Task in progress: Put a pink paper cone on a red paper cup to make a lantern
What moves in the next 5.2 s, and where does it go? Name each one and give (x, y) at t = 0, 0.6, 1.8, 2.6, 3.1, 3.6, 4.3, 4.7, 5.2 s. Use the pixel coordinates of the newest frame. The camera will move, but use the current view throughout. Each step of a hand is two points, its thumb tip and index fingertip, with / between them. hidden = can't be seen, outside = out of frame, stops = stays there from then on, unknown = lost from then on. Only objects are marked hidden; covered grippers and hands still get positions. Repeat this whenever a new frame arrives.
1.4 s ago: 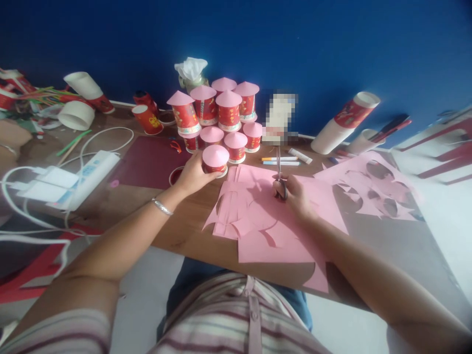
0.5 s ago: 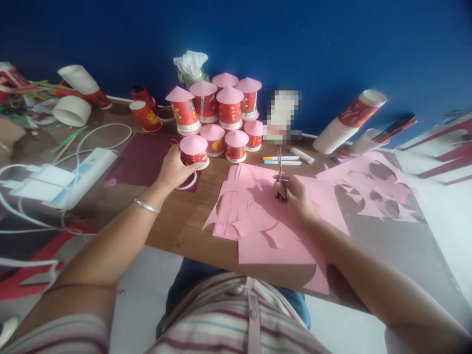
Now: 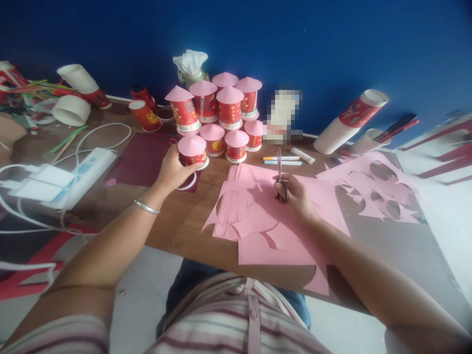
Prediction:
red cup lantern with pink cone roof: (192, 150) (208, 158) (233, 111) (207, 144) (224, 160) (229, 165) (227, 157) (204, 109) (208, 114)
red cup lantern with pink cone roof: (182, 108) (182, 108) (182, 108) (182, 108) (182, 108) (182, 108) (182, 108) (182, 108) (178, 99)
black-handled scissors: (281, 177) (280, 178) (277, 180) (286, 186) (319, 191) (319, 193) stops
left hand: (202, 163)/(192, 146) (215, 170)/(204, 152) (242, 133)/(227, 101) (217, 159)/(201, 138) (233, 173)/(217, 151) (238, 179)/(225, 158) (236, 172)/(221, 148) (213, 128)/(194, 106) (217, 131)/(198, 111)
right hand: (273, 182)/(274, 181) (273, 182)/(273, 181) (271, 187)/(270, 182) (294, 192)/(287, 181) (330, 197)/(322, 188) unknown

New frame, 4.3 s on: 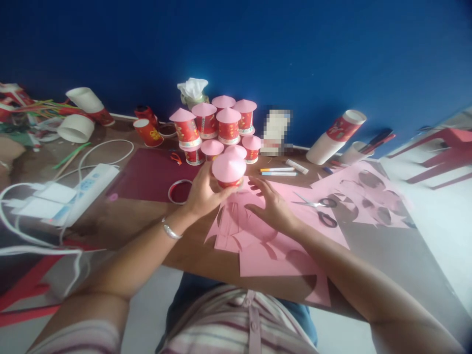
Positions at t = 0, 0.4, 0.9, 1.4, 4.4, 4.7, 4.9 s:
red cup lantern with pink cone roof: (229, 171) (206, 129) (209, 132) stops
red cup lantern with pink cone roof: (186, 128) (186, 128) (184, 120) (172, 136) hidden hidden (182, 129)
left hand: (236, 184)/(222, 163) (214, 145)/(197, 125) (218, 146)/(200, 129) (212, 144)/(199, 133) unknown
right hand: (247, 205)/(246, 180) (254, 208)/(245, 197) (250, 207)/(241, 201) stops

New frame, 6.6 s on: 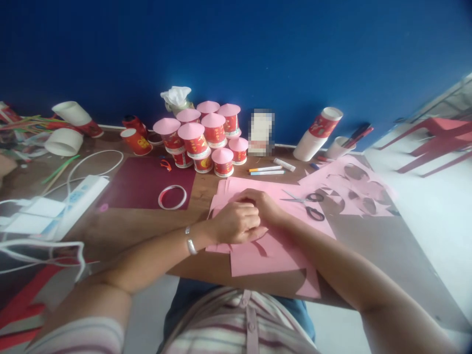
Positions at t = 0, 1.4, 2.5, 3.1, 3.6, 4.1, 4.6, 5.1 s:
thin white tape ring: (173, 198) (173, 198) (173, 198) (173, 198) (173, 198) (172, 196) (246, 207) (285, 230)
left hand: (265, 230)/(249, 233) (252, 212)/(250, 215) (247, 210)/(246, 213) (250, 211)/(249, 213) (222, 198)/(221, 194) (176, 205)/(173, 208) (242, 220)/(241, 223) (276, 241)/(273, 239)
right hand: (243, 207)/(235, 203) (299, 192)/(297, 189) (323, 120)/(335, 97) (294, 142)/(292, 135) (261, 177)/(257, 177) (290, 187)/(286, 185) (291, 210)/(287, 206) (292, 218)/(289, 216)

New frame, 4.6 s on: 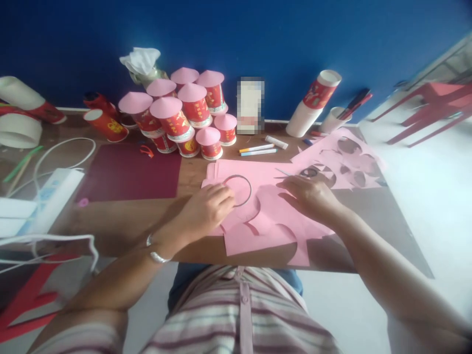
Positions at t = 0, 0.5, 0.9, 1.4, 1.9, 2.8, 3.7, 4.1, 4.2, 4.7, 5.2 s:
thin white tape ring: (237, 191) (277, 209) (276, 210) (275, 201) (250, 200) (242, 196) stops
pink paper sheet with circular cutouts: (248, 223) (248, 223) (251, 232) (248, 232) (210, 213) (196, 208) (194, 205) stops
left hand: (233, 204)/(232, 207) (268, 220)/(266, 219) (253, 227)/(252, 222) (254, 220)/(254, 220) (223, 214)/(223, 221) (214, 210)/(212, 219) (245, 208)/(250, 186) (248, 208)/(250, 180) (244, 198)/(248, 174) (236, 162)/(239, 155) (242, 158)/(241, 156)
right hand: (283, 190)/(279, 186) (284, 198)/(281, 196) (287, 199)/(284, 198) (287, 191)/(282, 191) (260, 188)/(256, 188) (250, 185)/(248, 185) (297, 168)/(293, 168) (268, 152)/(265, 153) (266, 151)/(262, 153) (267, 153)/(262, 155) (262, 150)/(261, 150)

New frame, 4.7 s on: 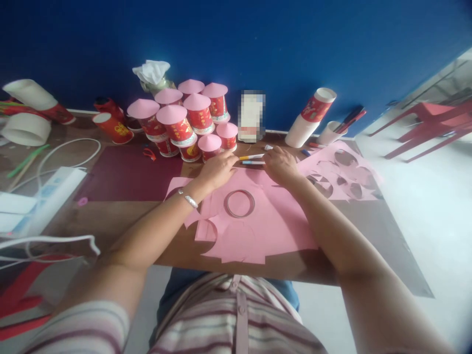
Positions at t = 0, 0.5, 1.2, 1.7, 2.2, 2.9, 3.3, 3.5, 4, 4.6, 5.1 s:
white marker with teal end: (257, 163) (262, 159) (283, 151) (273, 155) (271, 155) (228, 177) (221, 184) (220, 184) (234, 175) (261, 182) (273, 201)
left hand: (235, 169)/(238, 162) (241, 165)/(241, 163) (240, 181)/(247, 175) (256, 250)/(259, 209) (253, 251)/(257, 204) (253, 252)/(257, 205) (254, 251)/(257, 204) (254, 253)/(258, 204) (253, 254)/(258, 205) (252, 250)/(259, 205) (250, 249)/(258, 204)
right hand: (266, 161)/(261, 163) (260, 158)/(260, 158) (286, 139)/(282, 149) (278, 146)/(279, 152) (275, 148)/(277, 152) (220, 167)/(235, 173) (208, 177)/(226, 180) (207, 180)/(225, 181) (224, 166)/(241, 173) (261, 173)/(266, 184) (274, 201)/(273, 205)

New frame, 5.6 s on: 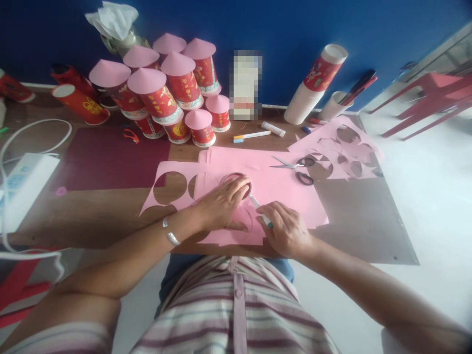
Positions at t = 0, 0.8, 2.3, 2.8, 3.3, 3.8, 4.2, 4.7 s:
white marker with teal end: (261, 212) (306, 175) (209, 166) (229, 154) (257, 161) (270, 178) (268, 198) (292, 175)
left hand: (249, 233)/(253, 188) (247, 232)/(254, 187) (252, 231)/(254, 190) (252, 232)/(254, 191) (250, 232)/(255, 189) (249, 234)/(255, 188) (251, 233)/(255, 189) (244, 207)/(255, 190)
right hand: (261, 217)/(253, 214) (314, 172)/(307, 174) (192, 158)/(212, 162) (216, 143)/(235, 152) (256, 150)/(262, 164) (273, 172)/(277, 188) (270, 198)/(269, 202) (306, 168)/(297, 173)

